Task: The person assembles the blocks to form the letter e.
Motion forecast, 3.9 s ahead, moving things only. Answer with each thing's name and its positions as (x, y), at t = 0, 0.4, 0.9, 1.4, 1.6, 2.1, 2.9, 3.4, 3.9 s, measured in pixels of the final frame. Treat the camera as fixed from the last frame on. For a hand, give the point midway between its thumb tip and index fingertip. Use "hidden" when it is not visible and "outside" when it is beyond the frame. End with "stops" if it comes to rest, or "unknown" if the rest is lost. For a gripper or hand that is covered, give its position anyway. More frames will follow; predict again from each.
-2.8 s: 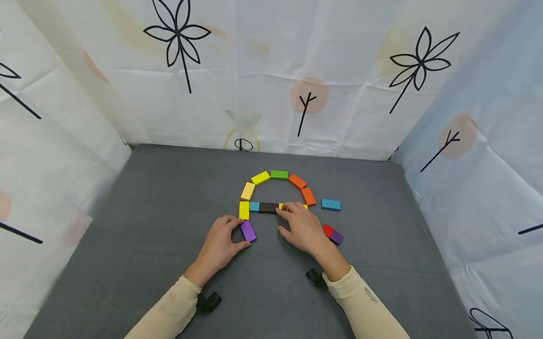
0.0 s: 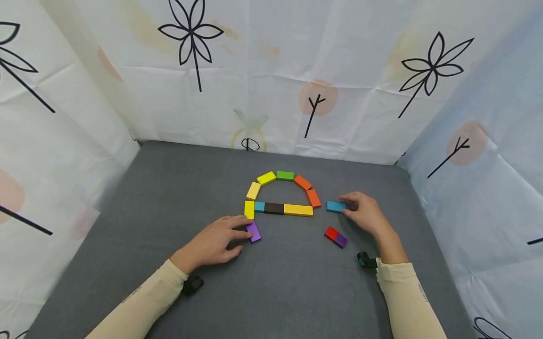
light blue rectangular block: (335, 206) (336, 206) (336, 206) (337, 207) (337, 207) (335, 210) (326, 216) (317, 222) (306, 227)
right hand: (341, 205) (341, 208) (340, 208) (341, 208) (341, 209) (338, 213) (330, 220) (321, 226) (309, 232)

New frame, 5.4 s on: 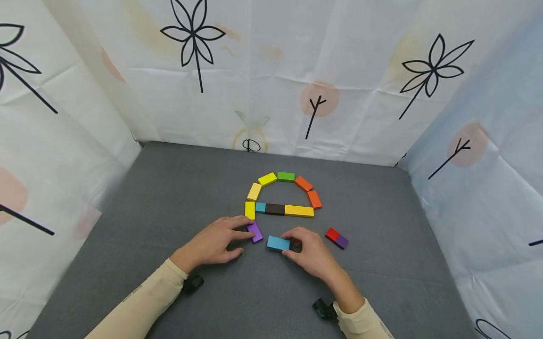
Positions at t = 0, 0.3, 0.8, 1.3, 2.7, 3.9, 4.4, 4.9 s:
left hand: (247, 244) (247, 245) (248, 245) (248, 245) (249, 245) (250, 231) (255, 250) (260, 264)

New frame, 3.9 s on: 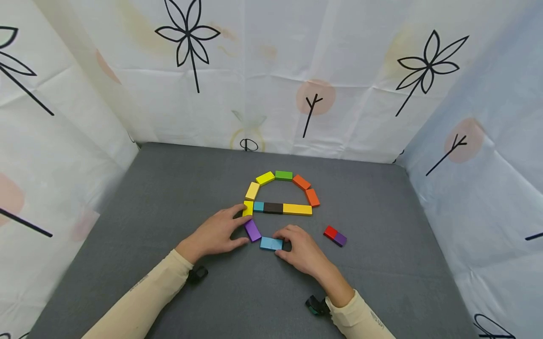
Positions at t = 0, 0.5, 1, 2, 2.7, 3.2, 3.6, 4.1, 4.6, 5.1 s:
small red block: (330, 233) (330, 233) (330, 233) (330, 233) (330, 233) (329, 230) (328, 229) (320, 229) (308, 234) (298, 237)
left hand: (248, 230) (253, 249) (258, 263) stops

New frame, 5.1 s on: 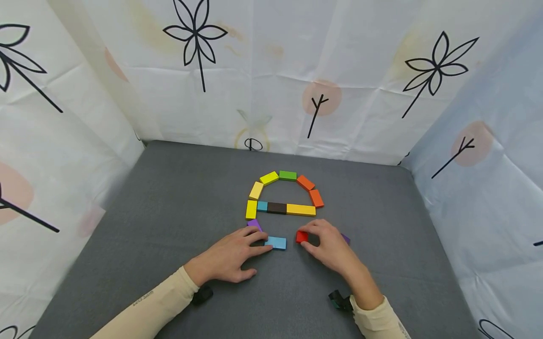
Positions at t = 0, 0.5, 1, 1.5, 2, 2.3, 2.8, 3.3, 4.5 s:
small red block: (302, 237) (295, 241) stops
right hand: (299, 240) (291, 244) (288, 245) unknown

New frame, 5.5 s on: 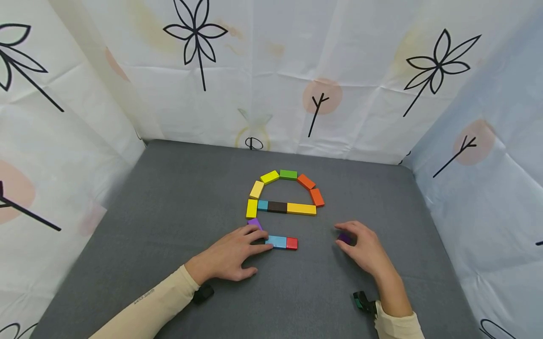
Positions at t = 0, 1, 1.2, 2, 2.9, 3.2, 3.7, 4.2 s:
small dark purple block: (344, 239) (343, 239) (344, 239) (341, 238) (325, 239) (321, 240) (314, 241) (306, 243)
right hand: (336, 236) (341, 239) (342, 240) (339, 239) (323, 241) (318, 241) (310, 243) (304, 244)

